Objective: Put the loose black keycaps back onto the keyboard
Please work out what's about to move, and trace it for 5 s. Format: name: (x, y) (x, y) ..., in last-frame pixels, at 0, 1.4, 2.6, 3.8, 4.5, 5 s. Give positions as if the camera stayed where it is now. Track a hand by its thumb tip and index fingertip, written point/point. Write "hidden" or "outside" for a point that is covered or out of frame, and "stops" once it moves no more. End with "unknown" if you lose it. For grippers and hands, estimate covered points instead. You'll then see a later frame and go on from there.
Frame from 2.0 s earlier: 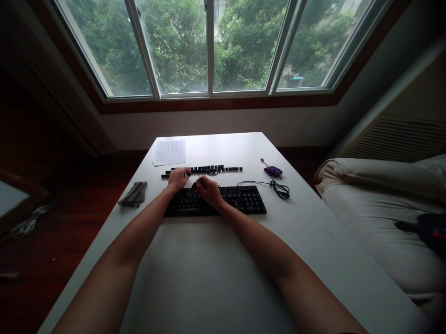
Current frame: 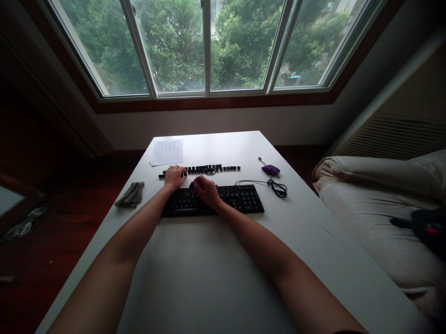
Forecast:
left hand: (186, 176)/(187, 173) (188, 189)/(189, 190) (186, 188)/(189, 188) (190, 190)/(195, 188) (189, 188)/(192, 186) (189, 187)/(194, 186)
right hand: (195, 183)/(195, 186) (190, 189)/(190, 191) (195, 187)/(195, 188) (201, 184)/(198, 183) (204, 181)/(201, 180) (204, 180)/(202, 180)

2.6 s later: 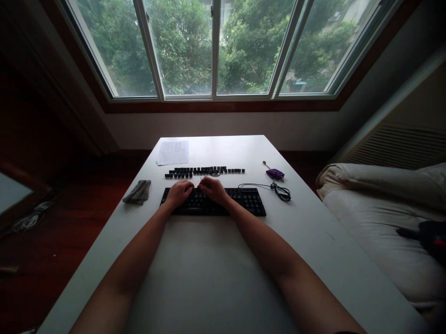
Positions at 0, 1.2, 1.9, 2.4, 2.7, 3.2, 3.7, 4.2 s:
right hand: (201, 187)/(201, 188) (206, 185)/(203, 184) (210, 182)/(207, 181) stops

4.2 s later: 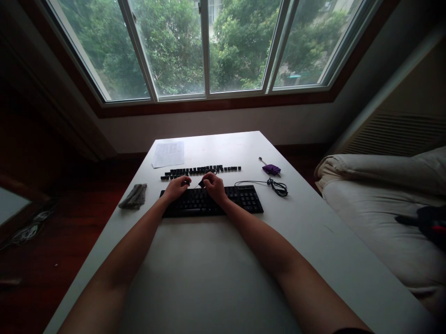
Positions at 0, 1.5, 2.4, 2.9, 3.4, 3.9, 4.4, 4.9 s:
left hand: (187, 186)/(192, 182) (191, 178)/(194, 175) (190, 187)/(193, 186) (191, 189)/(193, 190) (193, 193)/(195, 193) (193, 195)/(194, 194) (190, 192)/(192, 192) (194, 197)/(197, 194)
right hand: (206, 181)/(203, 181) (206, 182)/(202, 182) (203, 181)/(201, 179) (200, 183)/(199, 181) (201, 181)/(199, 180) (197, 193)/(196, 193) (198, 190)/(199, 190) (199, 190)/(202, 191)

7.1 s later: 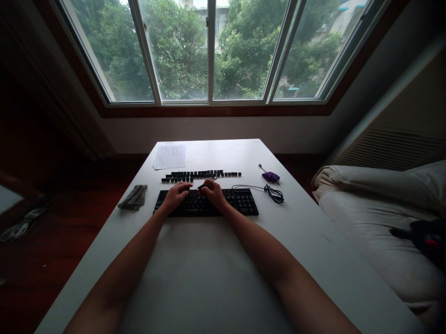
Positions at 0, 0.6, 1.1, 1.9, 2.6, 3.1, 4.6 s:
black keycap: (191, 186) (192, 178) (196, 177) (196, 177) stops
left hand: (188, 191)/(194, 186) (192, 181)/(195, 177) (196, 179)/(199, 176) (196, 181)/(199, 177) (196, 179)/(199, 179) (195, 180)/(198, 179) (197, 183)/(200, 180)

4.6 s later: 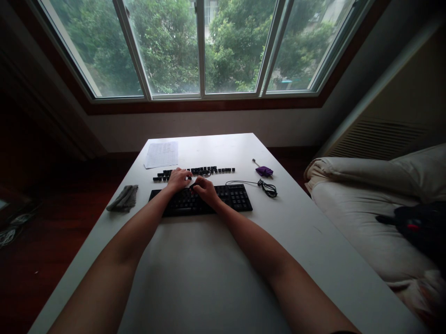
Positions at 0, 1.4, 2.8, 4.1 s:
left hand: (190, 180)/(193, 177) (181, 194)/(183, 189) (186, 201)/(190, 196) (188, 201)/(189, 196)

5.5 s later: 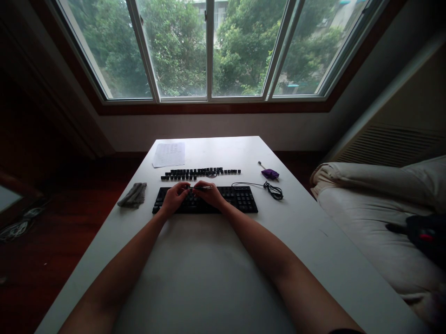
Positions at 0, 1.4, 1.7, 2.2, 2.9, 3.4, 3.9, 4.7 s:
left hand: (189, 191)/(190, 185) (187, 188)/(187, 183) (184, 186)/(187, 181) stops

